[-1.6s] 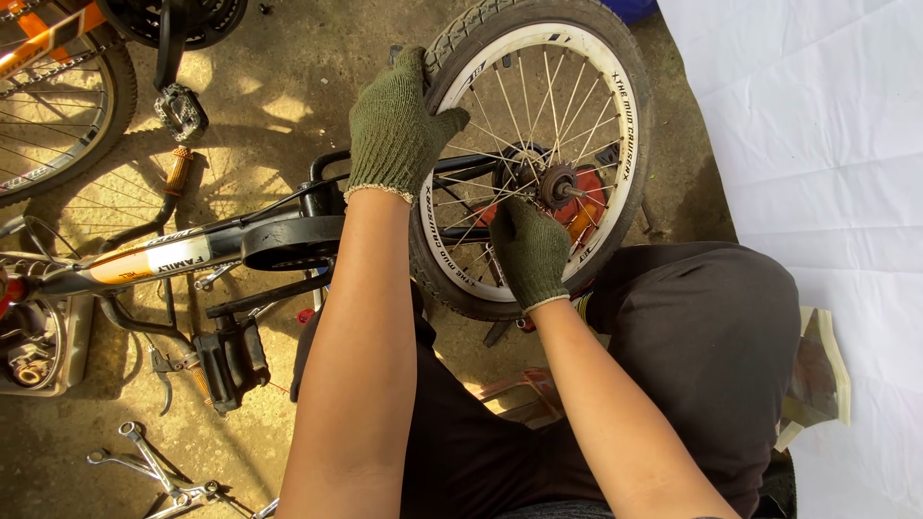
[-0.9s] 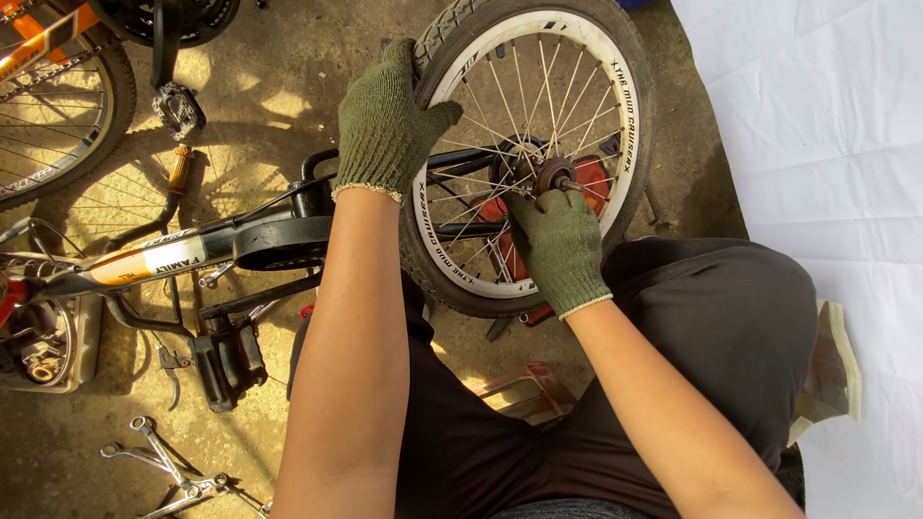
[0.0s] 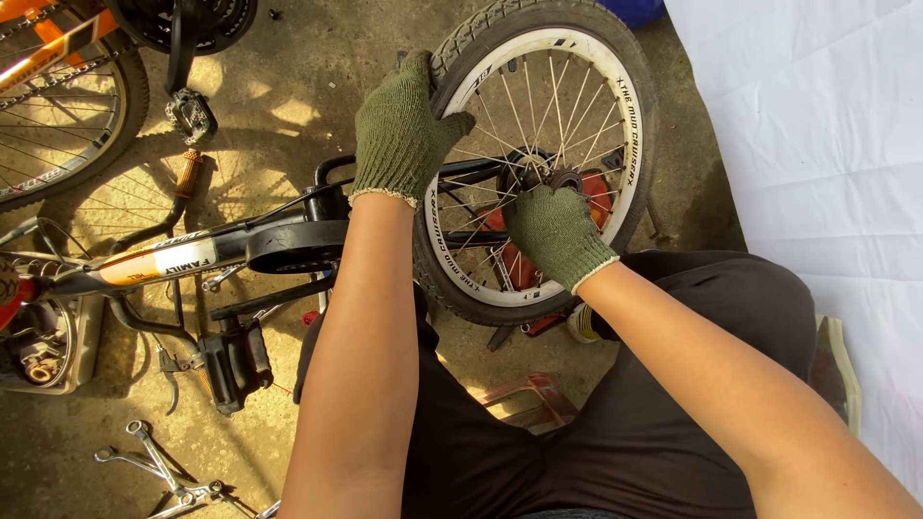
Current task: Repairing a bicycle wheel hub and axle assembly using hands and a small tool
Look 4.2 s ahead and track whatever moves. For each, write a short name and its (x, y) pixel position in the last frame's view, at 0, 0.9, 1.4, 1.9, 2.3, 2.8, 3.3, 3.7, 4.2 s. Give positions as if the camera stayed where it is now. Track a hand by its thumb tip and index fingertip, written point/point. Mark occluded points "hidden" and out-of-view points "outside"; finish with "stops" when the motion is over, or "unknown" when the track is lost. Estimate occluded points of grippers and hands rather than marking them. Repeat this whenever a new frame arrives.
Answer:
left hand: (472, 122)/(437, 81) (473, 122)/(439, 83) (470, 121)/(435, 87) (490, 88)/(433, 40) (423, 46)/(409, 61) (639, 338)/(602, 300) (516, 279)/(487, 257) (513, 259)/(508, 248) (516, 245)/(487, 235)
right hand: (525, 214)/(534, 216) (512, 232)/(513, 230) (580, 219)/(582, 193) (603, 196)/(605, 170) (562, 213)/(564, 186) (592, 233)/(538, 283) (563, 267)/(552, 242) (550, 261)/(548, 239) (544, 259)/(549, 237)

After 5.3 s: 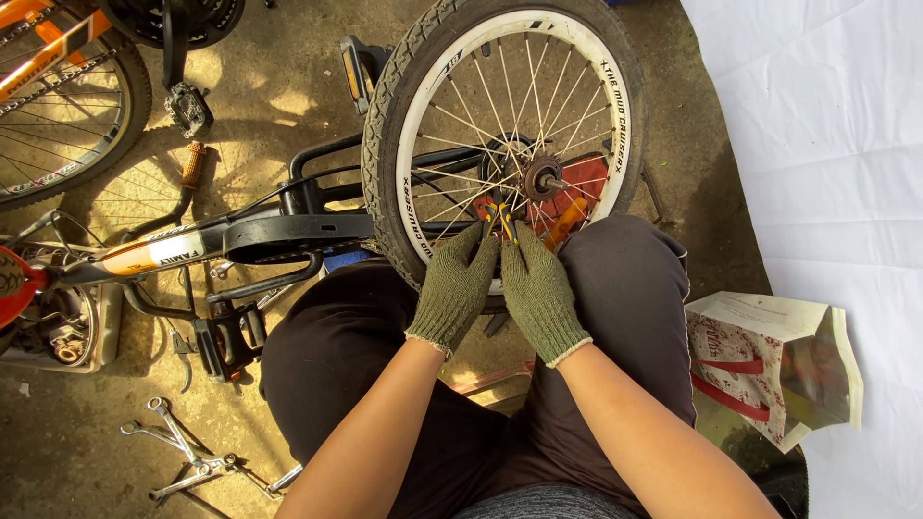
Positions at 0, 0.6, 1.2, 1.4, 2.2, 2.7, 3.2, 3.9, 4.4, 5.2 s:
yellow-and-black handled pliers: (499, 216) (491, 245) (497, 237) (494, 231) (492, 220) (492, 220) (491, 229) (518, 260) (655, 127) (684, 116)
left hand: (507, 238)/(496, 223) (493, 272)/(486, 258) (483, 259)/(478, 241) (484, 250)/(475, 233) (481, 238)/(469, 217) (487, 237)/(477, 219) (492, 252)/(481, 236) (513, 301)/(503, 277) (502, 227)/(500, 209) (495, 192)/(492, 190)
right hand: (507, 250)/(505, 227) (473, 278)/(490, 264) (508, 272)/(510, 247) (507, 261)/(505, 241) (509, 249)/(515, 229) (506, 250)/(503, 229) (496, 264)/(497, 235) (516, 262)/(513, 281) (615, 141)/(636, 114) (655, 119)/(670, 123)

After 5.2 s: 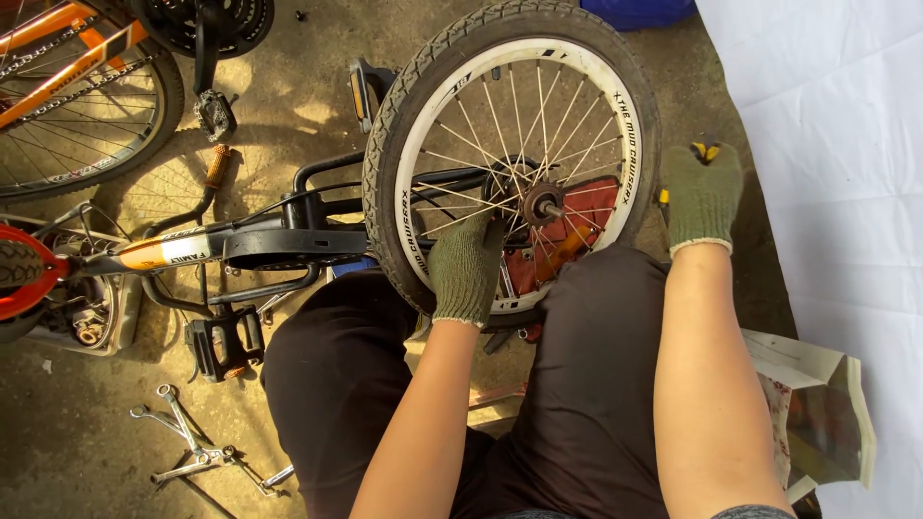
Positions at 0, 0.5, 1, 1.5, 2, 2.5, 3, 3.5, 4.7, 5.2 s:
yellow-and-black handled pliers: (704, 153) (675, 167) (665, 163) (666, 162) (687, 162) (569, 215) (544, 191) (547, 188) (560, 177) (555, 171)
left hand: (500, 218)/(499, 216) (506, 255)/(497, 213) (514, 251)/(512, 209) (501, 264)/(512, 221) (493, 264)/(497, 226) (492, 247)/(490, 224) (484, 242)/(497, 200) (502, 237)/(512, 205) (497, 236)/(502, 219) (496, 186)/(495, 185)
right hand: (674, 153)/(689, 159) (658, 163)/(670, 173) (632, 168)/(643, 165) (640, 163)/(654, 161) (665, 166)/(689, 150) (548, 235)/(576, 187) (524, 218)/(544, 167) (530, 212)/(543, 167) (542, 211)/(575, 173) (533, 189)/(554, 163)

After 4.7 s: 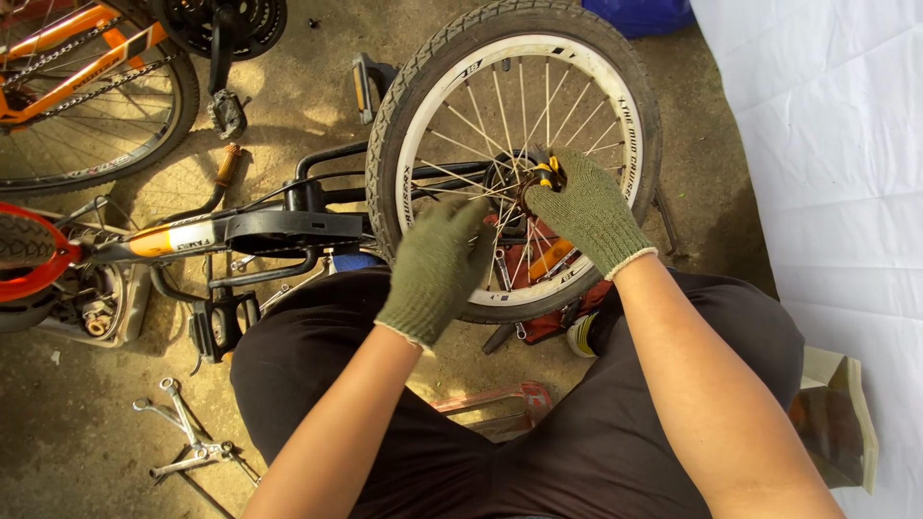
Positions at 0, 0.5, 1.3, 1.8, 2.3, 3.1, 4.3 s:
yellow-and-black handled pliers: (548, 172) (544, 166) (540, 151) (540, 150) (537, 152) (537, 152) (562, 151)
left hand: (485, 228)/(490, 211) (485, 180)/(484, 179) (480, 164)/(467, 171) (494, 159)/(471, 136) (480, 170)/(458, 179) (492, 176)/(475, 181) (462, 89)/(435, 56)
right hand: (530, 205)/(563, 168) (522, 183)/(544, 158) (520, 163)/(538, 150) (518, 162)/(532, 158) (518, 160)/(530, 159) (511, 162)/(530, 159) (542, 155)/(540, 153)

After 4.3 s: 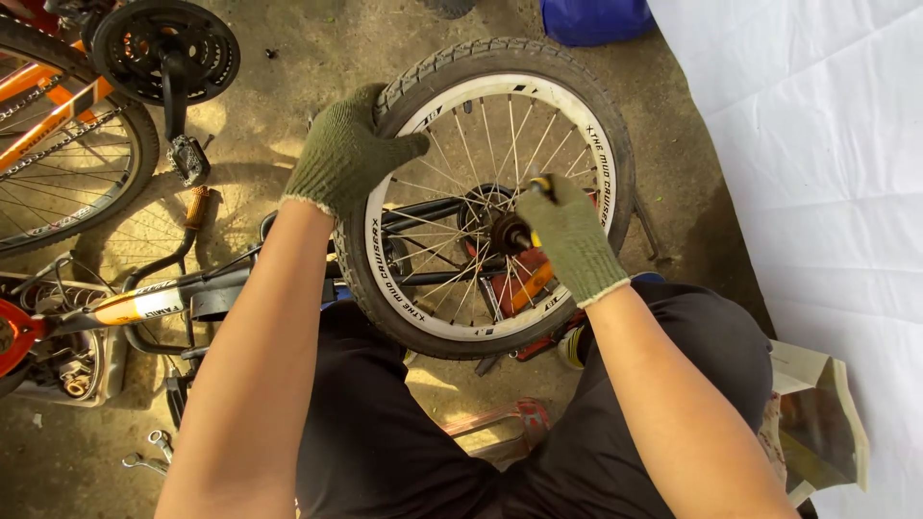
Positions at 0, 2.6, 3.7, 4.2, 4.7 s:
small bicycle wheel with white rim: (485, 198) (591, 204) (597, 199) (612, 203) (568, 302)
yellow-and-black handled pliers: (541, 192) hidden hidden hidden (767, 372)
left hand: (430, 144)/(400, 110) (528, 267)/(500, 199) (467, 251)/(419, 139) (484, 270)/(466, 169) (570, 362)/(582, 292)

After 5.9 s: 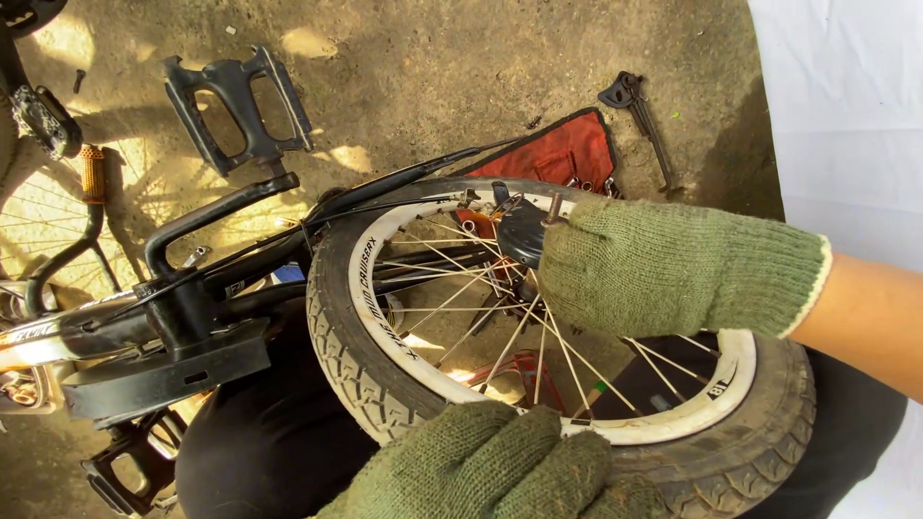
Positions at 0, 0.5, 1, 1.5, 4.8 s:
yellow-and-black handled pliers: hidden hidden (658, 247) (604, 227) (599, 231)
left hand: (560, 493)/(615, 474) (568, 495)/(612, 472) (569, 491)/(616, 462) (570, 491)/(601, 467) (576, 513)/(595, 443)
right hand: (589, 275)/(557, 280) (591, 289)/(583, 287) (632, 276)/(611, 203) (583, 278)/(599, 184) (597, 273)/(586, 217)

